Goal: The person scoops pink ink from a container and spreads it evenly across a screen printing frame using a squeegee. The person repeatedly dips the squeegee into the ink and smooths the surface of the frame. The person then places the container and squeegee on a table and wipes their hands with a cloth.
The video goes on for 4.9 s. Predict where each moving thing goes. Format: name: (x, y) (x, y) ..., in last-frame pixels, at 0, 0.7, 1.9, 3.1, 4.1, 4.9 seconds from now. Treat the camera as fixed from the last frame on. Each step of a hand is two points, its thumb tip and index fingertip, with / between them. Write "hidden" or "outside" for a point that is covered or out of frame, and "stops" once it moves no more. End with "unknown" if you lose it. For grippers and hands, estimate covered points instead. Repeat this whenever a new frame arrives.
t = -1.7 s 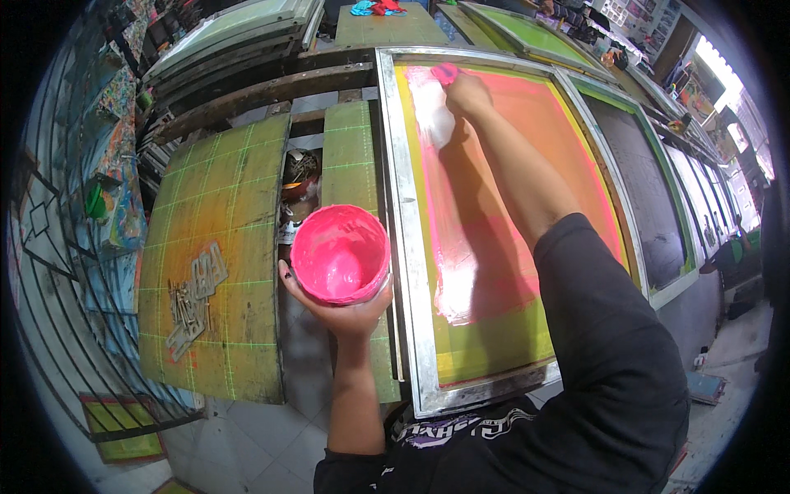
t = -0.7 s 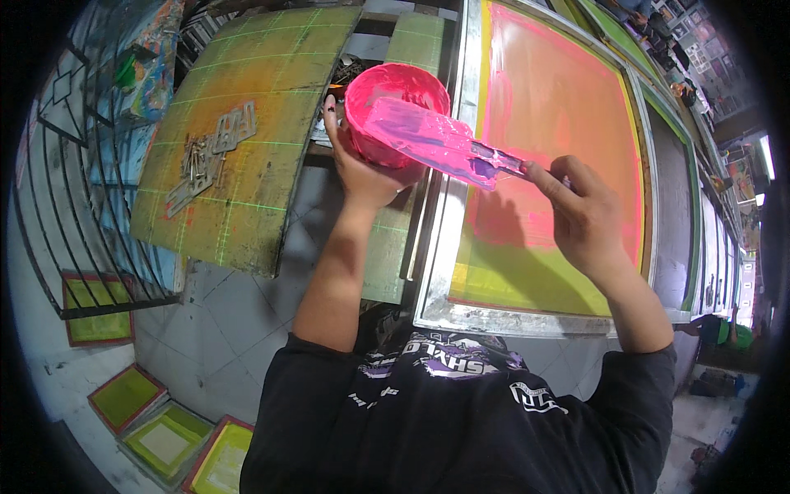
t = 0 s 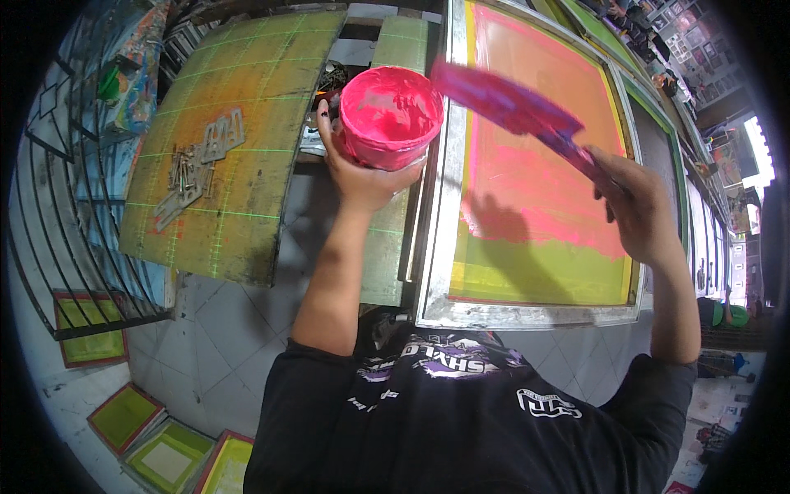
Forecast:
pink ink container: (390, 119) (387, 119) (405, 183) (417, 152) (409, 133) (403, 117)
pink-stained ink spatula: (543, 121) (528, 157) (520, 223) (502, 155) (534, 171) (486, 180)
left hand: (418, 161)/(320, 103) (420, 163)/(320, 102) (437, 220)/(389, 130) (413, 194)/(382, 81) (421, 177)/(369, 74) (417, 163)/(333, 76)
right hand: (597, 184)/(579, 150) (583, 209)/(566, 186) (603, 239)/(583, 216) (586, 170)/(555, 146) (595, 231)/(584, 201) (567, 237)/(549, 209)

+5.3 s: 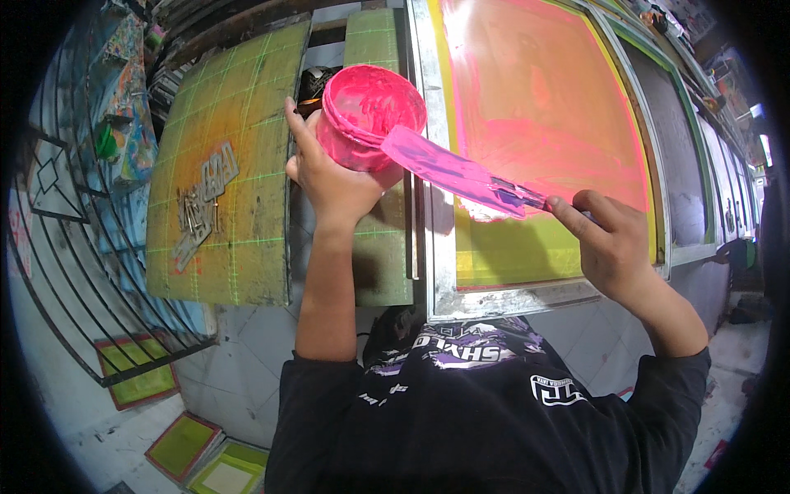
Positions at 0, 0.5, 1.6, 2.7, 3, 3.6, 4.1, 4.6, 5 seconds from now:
pink ink container: (369, 117) (362, 129) (318, 152) (310, 158) (314, 155) (326, 147) (316, 164) (306, 184) (309, 185)
pink-stained ink spatula: (481, 186) (481, 136) (624, 172) (662, 210) (644, 211) (573, 196) (574, 63) (594, 29) (573, 25)
left hand: (407, 156)/(287, 103) (396, 168)/(282, 115) (348, 165)/(281, 140) (338, 168)/(281, 143) (341, 163)/(291, 140) (354, 161)/(281, 139) (353, 177)/(275, 163) (344, 196)/(279, 181) (346, 201)/(280, 186)
right hand: (585, 226)/(552, 199) (538, 205)/(521, 176) (664, 185)/(658, 179) (698, 222)/(693, 212) (682, 219)/(677, 211) (620, 204)/(614, 194) (602, 103)/(594, 89) (592, 47)/(597, 47) (576, 45)/(576, 44)

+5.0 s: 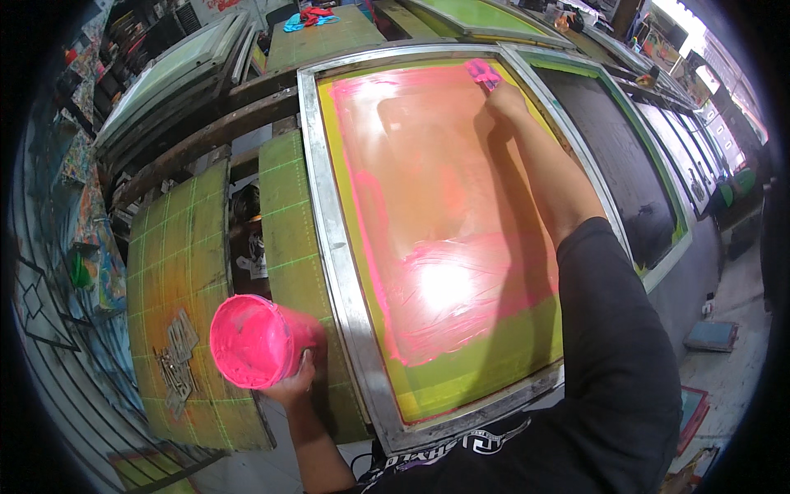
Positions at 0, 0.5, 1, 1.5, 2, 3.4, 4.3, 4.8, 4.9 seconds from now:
pink ink container: (263, 341) (266, 337) (272, 331) (273, 334) (269, 337) (289, 312) (313, 469) outside outside
pink-stained ink spatula: (486, 79) (441, 84) (385, 85) (371, 84) (370, 92) (338, 316) (367, 466) outside outside
left hand: (299, 350)/(239, 344) (316, 350)/(245, 332) (313, 343)/(248, 335) (318, 342)/(241, 344) (317, 346)/(247, 339) (332, 334)/(220, 320) (350, 473)/(245, 466) outside outside
right hand: (494, 102)/(494, 99) (457, 109)/(457, 108) (398, 107)/(399, 109) (392, 102)/(395, 100) (422, 96)/(392, 91) (447, 330)/(405, 323) outside/(407, 473) outside outside

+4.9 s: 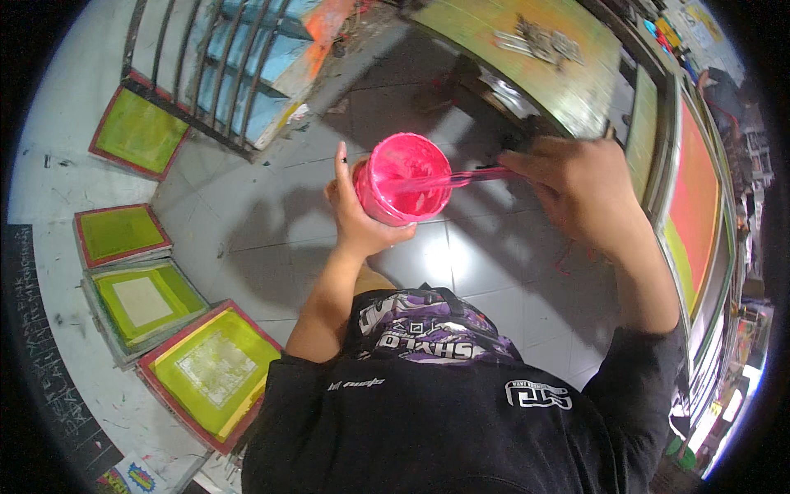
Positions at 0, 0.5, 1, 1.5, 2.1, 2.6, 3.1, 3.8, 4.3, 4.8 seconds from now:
pink ink container: (404, 180) (247, 67) outside outside outside outside outside outside outside outside
pink-stained ink spatula: (457, 179) (299, 49) outside outside outside outside outside outside outside outside
left hand: (412, 221)/(342, 146) (280, 109)/(216, 84) (302, 8)/outside outside outside outside outside outside outside outside
right hand: (539, 187)/(508, 156) outside (486, 107)/(491, 114) (425, 61)/(430, 70) outside outside outside outside outside outside

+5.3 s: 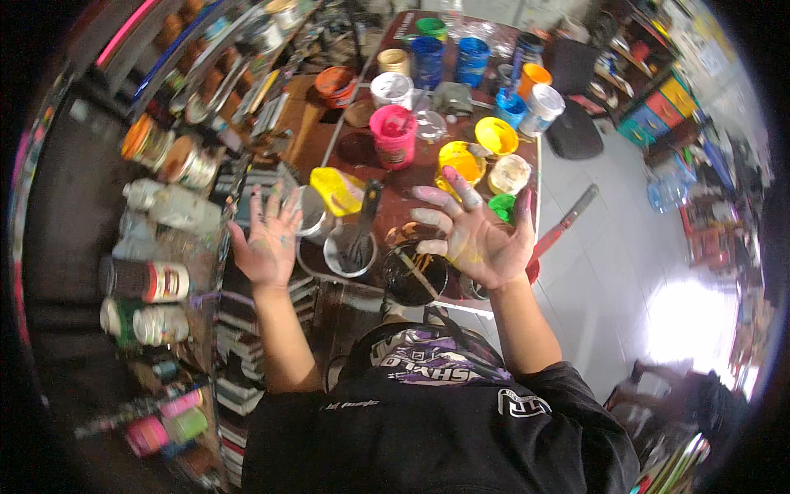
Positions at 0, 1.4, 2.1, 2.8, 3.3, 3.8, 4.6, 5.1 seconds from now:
dark wiping cloth: hidden (251, 364) (209, 420) (262, 406) (269, 398) (284, 409) (259, 406) (246, 408)
left hand: (216, 219)/(259, 180) (268, 368)/(283, 374) (201, 449)/(193, 442) (243, 415)/(252, 401) (248, 399)/(251, 391) (236, 407)/(254, 400) (237, 404)/(245, 399) (222, 421)/(225, 408)
right hand: (533, 186)/(444, 167) (352, 317)/(346, 315) (256, 358)/(261, 361) (271, 423)/(271, 419) (285, 417)/(270, 411) (286, 423)/(281, 420) (284, 425)/(270, 418) (291, 450)/(278, 446)

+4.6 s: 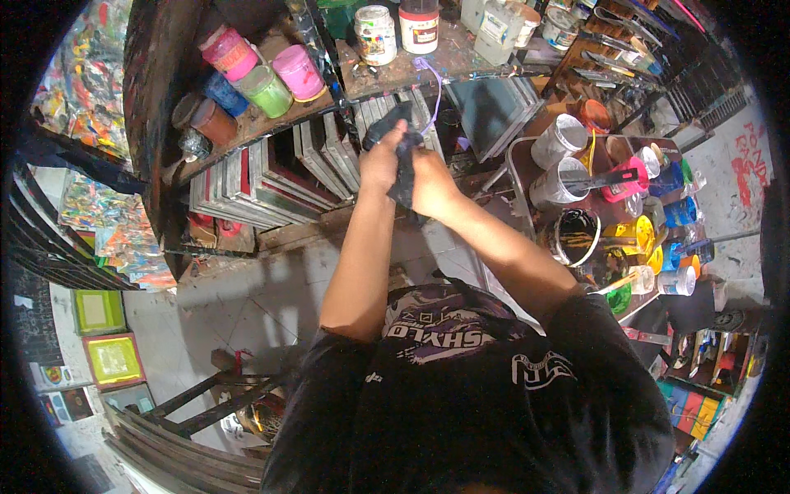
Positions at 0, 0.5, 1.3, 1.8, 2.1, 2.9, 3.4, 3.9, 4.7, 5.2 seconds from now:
dark wiping cloth: (397, 148) (356, 142) (367, 122) (355, 122) (424, 134) (368, 99) (401, 114) (449, 197) (412, 122) (380, 157)
left hand: (398, 121)/(405, 129) (333, 119)/(352, 118) (369, 116)/(370, 113) (331, 108)/(333, 101) (416, 114)/(405, 101) (379, 104)/(375, 103) (397, 96)/(397, 85) (448, 196)/(442, 139) (369, 139)/(418, 116) (368, 133)/(307, 130)
right hand: (394, 180)/(394, 163) (384, 194)/(371, 180) (384, 148)/(375, 121) (496, 135)/(405, 131) (483, 92)/(416, 73) (394, 130)/(398, 96) (532, 127)/(470, 110) (445, 159)/(428, 187) (399, 116)/(410, 117) (381, 169)/(378, 151)

